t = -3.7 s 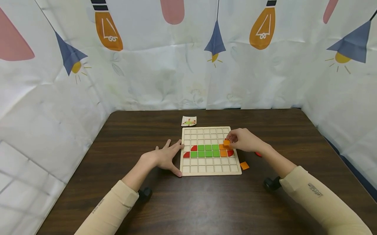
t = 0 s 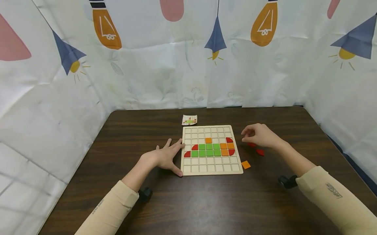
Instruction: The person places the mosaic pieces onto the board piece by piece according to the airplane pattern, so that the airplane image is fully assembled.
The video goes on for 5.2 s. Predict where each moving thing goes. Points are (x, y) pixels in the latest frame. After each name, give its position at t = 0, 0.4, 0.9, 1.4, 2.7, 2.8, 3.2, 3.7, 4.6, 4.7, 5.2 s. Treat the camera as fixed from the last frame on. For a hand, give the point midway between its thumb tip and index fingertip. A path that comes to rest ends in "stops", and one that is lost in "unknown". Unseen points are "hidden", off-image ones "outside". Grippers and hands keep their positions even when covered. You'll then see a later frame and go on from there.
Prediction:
red quarter-circle tile: (252, 144) (252, 144) (251, 144) (251, 141) (234, 135) (232, 134) (220, 135) (212, 134) (208, 135) stops
right hand: (238, 139) (245, 142) (249, 144) (247, 142) (231, 135) (228, 135) (216, 136) (208, 136) (203, 136) (203, 136) (208, 136)

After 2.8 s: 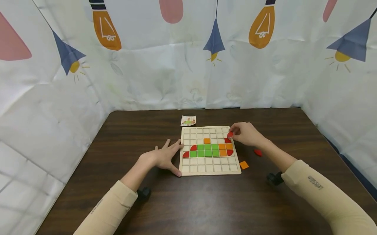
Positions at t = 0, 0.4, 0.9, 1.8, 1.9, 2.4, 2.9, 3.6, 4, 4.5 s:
red quarter-circle tile: (230, 134) (219, 135) (211, 135) (207, 135) stops
right hand: (226, 136) (215, 136) (206, 136) (202, 136) (202, 136) (206, 137) (214, 141) (230, 152) (236, 159) (239, 166)

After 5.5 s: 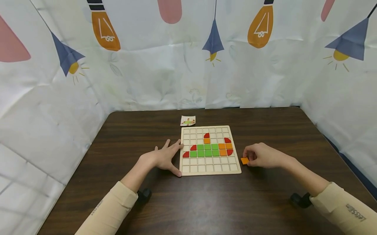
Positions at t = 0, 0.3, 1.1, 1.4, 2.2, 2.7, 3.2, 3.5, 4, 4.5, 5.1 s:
orange square tile: (244, 161) (243, 159) (229, 154) (223, 153) (213, 154) (212, 154) (215, 153) (214, 153) (210, 155) (209, 160) (209, 160)
right hand: (241, 163) (240, 161) (225, 156) (219, 156) (209, 157) (208, 156) (211, 155) (210, 155) (206, 158) (205, 162) (209, 160)

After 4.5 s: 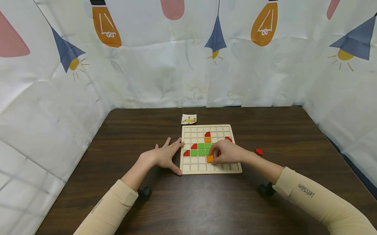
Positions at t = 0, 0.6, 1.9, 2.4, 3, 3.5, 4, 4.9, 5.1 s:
red quarter-circle tile: (259, 151) (259, 151) hidden (259, 151) (259, 152) (254, 152) (241, 152) (224, 158) (220, 160)
right hand: (206, 161) (210, 159) (251, 150) (257, 152) (256, 155) (252, 154) (239, 154) (221, 161) (217, 163)

